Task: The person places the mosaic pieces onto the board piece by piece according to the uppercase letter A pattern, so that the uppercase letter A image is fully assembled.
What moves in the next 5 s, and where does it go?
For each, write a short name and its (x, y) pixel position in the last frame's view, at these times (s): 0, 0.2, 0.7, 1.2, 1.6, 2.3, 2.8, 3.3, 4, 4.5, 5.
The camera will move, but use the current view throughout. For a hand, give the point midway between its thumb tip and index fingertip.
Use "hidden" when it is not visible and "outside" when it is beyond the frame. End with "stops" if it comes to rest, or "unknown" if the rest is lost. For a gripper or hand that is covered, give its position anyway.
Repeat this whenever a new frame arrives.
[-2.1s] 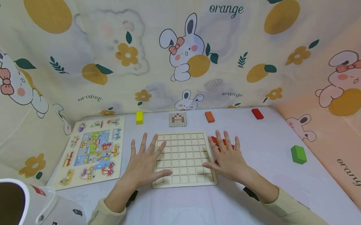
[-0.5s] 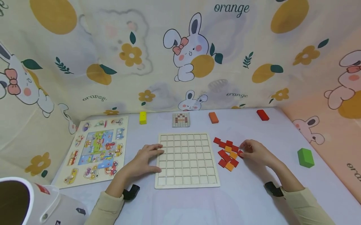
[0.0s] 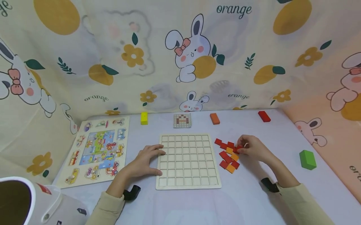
red square tile: (236, 150) (217, 142) (185, 137) stops
red square tile: (218, 142) (218, 142) (218, 142) (218, 142) (218, 142) (217, 141) (191, 139) (178, 143) stops
right hand: (238, 148) (220, 141) (188, 135) (188, 136) (207, 134) (218, 139) (195, 138) (180, 142) (181, 141) (225, 139) (237, 148)

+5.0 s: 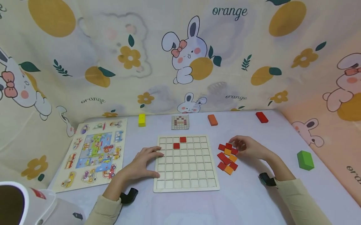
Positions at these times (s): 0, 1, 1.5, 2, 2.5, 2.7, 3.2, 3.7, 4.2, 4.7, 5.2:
red square tile: (234, 152) (235, 151) (235, 151) (207, 142) (190, 144) stops
red square tile: (228, 146) (228, 146) (228, 146) (228, 146) (228, 146) (228, 146) (228, 146) (228, 146) (228, 147) (223, 142) (178, 147)
right hand: (235, 149) (235, 150) (236, 151) (209, 140) (193, 143) (192, 144) (200, 141) (228, 143) (228, 146) (223, 141) (182, 144)

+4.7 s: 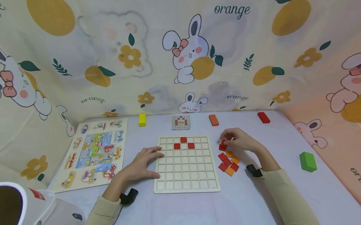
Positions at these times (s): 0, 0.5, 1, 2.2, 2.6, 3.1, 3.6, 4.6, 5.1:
red square tile: (224, 143) (178, 147) (170, 152) stops
red square tile: (222, 148) (222, 148) (222, 148) (222, 148) (222, 149) (205, 144) (171, 155) (170, 160) (169, 160)
right hand: (224, 142) (183, 145) (173, 150) (222, 147) (224, 148) (206, 143) (174, 154) (175, 171) (174, 174)

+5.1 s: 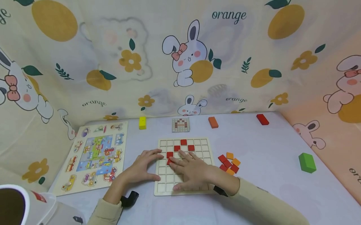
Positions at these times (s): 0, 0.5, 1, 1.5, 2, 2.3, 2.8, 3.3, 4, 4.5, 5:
red square tile: (235, 168) (235, 168) (235, 168) (235, 169) (238, 172) (242, 172) (244, 175) (230, 170) (170, 166) (170, 170) (170, 170)
left hand: (167, 167) (167, 167) (167, 167) (167, 168) (167, 172) (166, 173) (166, 175) (166, 176) unknown
right hand: (174, 175) (176, 172) (183, 164) (235, 168) (238, 172) (238, 174) (244, 176) (230, 169) (174, 165) (173, 168) (202, 155)

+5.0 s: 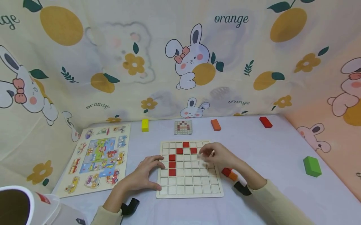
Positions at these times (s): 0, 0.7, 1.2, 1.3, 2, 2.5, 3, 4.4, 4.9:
red square tile: (225, 162) (225, 163) (226, 162) (227, 158) (200, 156) stops
red square tile: (226, 172) (226, 172) (226, 172) (226, 172) (226, 172) (226, 172) (225, 171) (203, 163) (203, 164)
right hand: (205, 158) (225, 162) (226, 163) (226, 162) (203, 153) (206, 154) (224, 169) (208, 160) (231, 167)

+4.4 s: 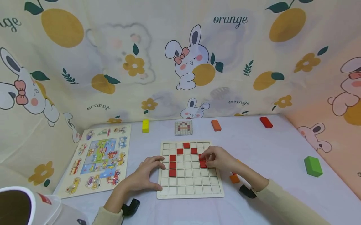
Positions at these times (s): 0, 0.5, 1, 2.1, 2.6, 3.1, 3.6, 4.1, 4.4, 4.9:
red square tile: (233, 170) (233, 170) (235, 170) (205, 171) stops
orange square tile: hidden hidden hidden (248, 169) (248, 169) (248, 169) (247, 169) (224, 161) (188, 160) (181, 165)
right hand: (208, 160) (231, 167) (233, 170) (209, 167) (208, 186) (231, 167) (248, 168) (224, 162) (191, 159) (183, 164)

